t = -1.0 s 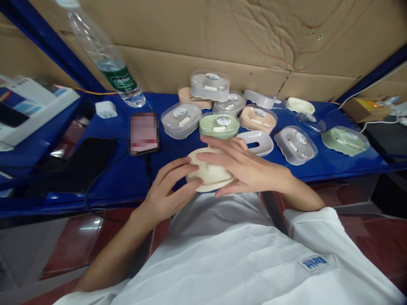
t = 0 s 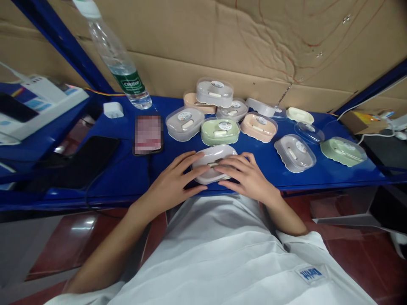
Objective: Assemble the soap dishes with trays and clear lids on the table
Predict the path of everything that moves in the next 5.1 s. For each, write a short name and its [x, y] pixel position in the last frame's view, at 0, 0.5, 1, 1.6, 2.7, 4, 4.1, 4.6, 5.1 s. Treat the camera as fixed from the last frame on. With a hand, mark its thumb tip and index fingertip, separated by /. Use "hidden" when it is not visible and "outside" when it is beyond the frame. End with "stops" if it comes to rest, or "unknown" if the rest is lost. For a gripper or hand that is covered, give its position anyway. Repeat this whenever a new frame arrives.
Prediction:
clear lid with sticker: [309, 132] [309, 132] [309, 132] [309, 132] [308, 131] [211, 163] [211, 162] [215, 161] [215, 160]
left hand: [202, 183]/[210, 169] [202, 179]/[206, 166] [203, 179]/[208, 167] [201, 180]/[208, 171] [200, 179]/[205, 174] [203, 182]/[206, 157] stops
right hand: [217, 182]/[213, 170] [219, 180]/[212, 171] [220, 179]/[214, 170] [219, 178]/[214, 170] [311, 130]/[318, 119] [211, 183]/[208, 158] [212, 182]/[209, 158] [217, 180]/[213, 157] [220, 179]/[213, 159]

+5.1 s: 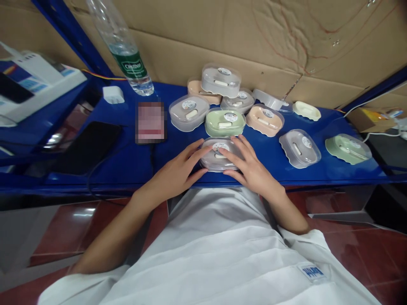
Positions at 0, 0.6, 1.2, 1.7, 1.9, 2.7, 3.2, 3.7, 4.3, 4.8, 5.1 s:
cream oval soap tray: [221, 157] [221, 154] [264, 141] stops
gray slotted soap dish: [221, 155] [221, 153] [266, 139] stops
clear lid with sticker: [221, 152] [221, 150] [267, 135] stops
cream oval soap tray: [307, 110] [307, 110] [307, 110] [304, 112] [306, 101] [218, 154] [214, 161] [213, 169] [217, 159] stops
gray slotted soap dish: [268, 100] [268, 100] [268, 100] [268, 100] [268, 100] [267, 99] [262, 112] [214, 158] [216, 159] stops
clear lid with sticker: [284, 105] [284, 105] [284, 105] [284, 105] [284, 105] [284, 105] [284, 105] [284, 105] [284, 105] [287, 114] [287, 118]
left hand: [206, 169]/[211, 147] [206, 169]/[210, 144] [207, 172]/[211, 156] [206, 171]/[211, 156] [205, 172]/[216, 153] [204, 171]/[212, 169] [203, 173]/[205, 158] [204, 175]/[209, 150] [201, 171]/[210, 152] [203, 171]/[208, 156] [206, 173]/[202, 140]
right hand: [224, 172]/[218, 151] [225, 169]/[219, 149] [306, 123]/[304, 107] [304, 111]/[306, 110] [304, 115]/[302, 110] [274, 107]/[273, 99] [272, 139]/[271, 119] [233, 175]/[222, 160] [289, 108]/[279, 101] [281, 118]/[285, 107] [278, 139]/[282, 103]

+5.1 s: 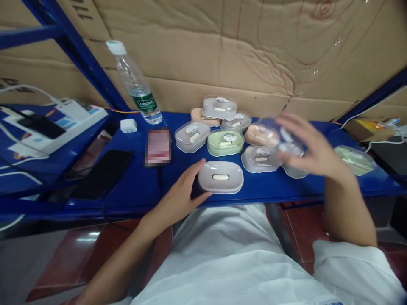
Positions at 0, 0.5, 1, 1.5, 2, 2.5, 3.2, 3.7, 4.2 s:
cream oval soap tray: [261, 159] [261, 159] [261, 159] [261, 159] [261, 159] [265, 134] stops
gray slotted soap dish: [261, 158] [261, 158] [261, 158] [261, 158] [261, 158] [266, 132] stops
clear lid with sticker: [262, 155] [262, 155] [262, 155] [262, 155] [262, 155] [266, 128] stops
cream oval soap tray: [221, 178] [220, 177] [223, 178] [222, 180] [256, 173] [269, 152] [253, 148] [257, 158] [257, 158]
gray slotted soap dish: [221, 177] [220, 177] [224, 178] [223, 179] [256, 172] [268, 151] [251, 147] [258, 155] [258, 155]
clear lid with sticker: [280, 138] [220, 173] [225, 175] [223, 176] [257, 169] [270, 147] [252, 144] [259, 152] [259, 152]
peach soap dish with lid: [259, 135] [259, 135] [259, 135] [259, 135] [259, 135] [272, 120] stops
gray soap dish with lid: [295, 166] [295, 166] [295, 166] [295, 166] [295, 166] [306, 149] [302, 149] stops
left hand: [209, 193]/[204, 162] [210, 193]/[203, 160] [209, 192]/[212, 167] [208, 193]/[213, 168] [209, 195]/[214, 171] [210, 195]/[216, 181] [210, 197]/[216, 184] [214, 184]/[216, 183] [216, 187]/[212, 183]
right hand: [274, 157]/[272, 126] [223, 194]/[209, 172] [229, 195]/[215, 173] [225, 198]/[213, 175] [259, 188]/[255, 166] [278, 161]/[275, 145] [242, 159]/[236, 145] [219, 173]/[218, 175] [223, 165]/[222, 172]

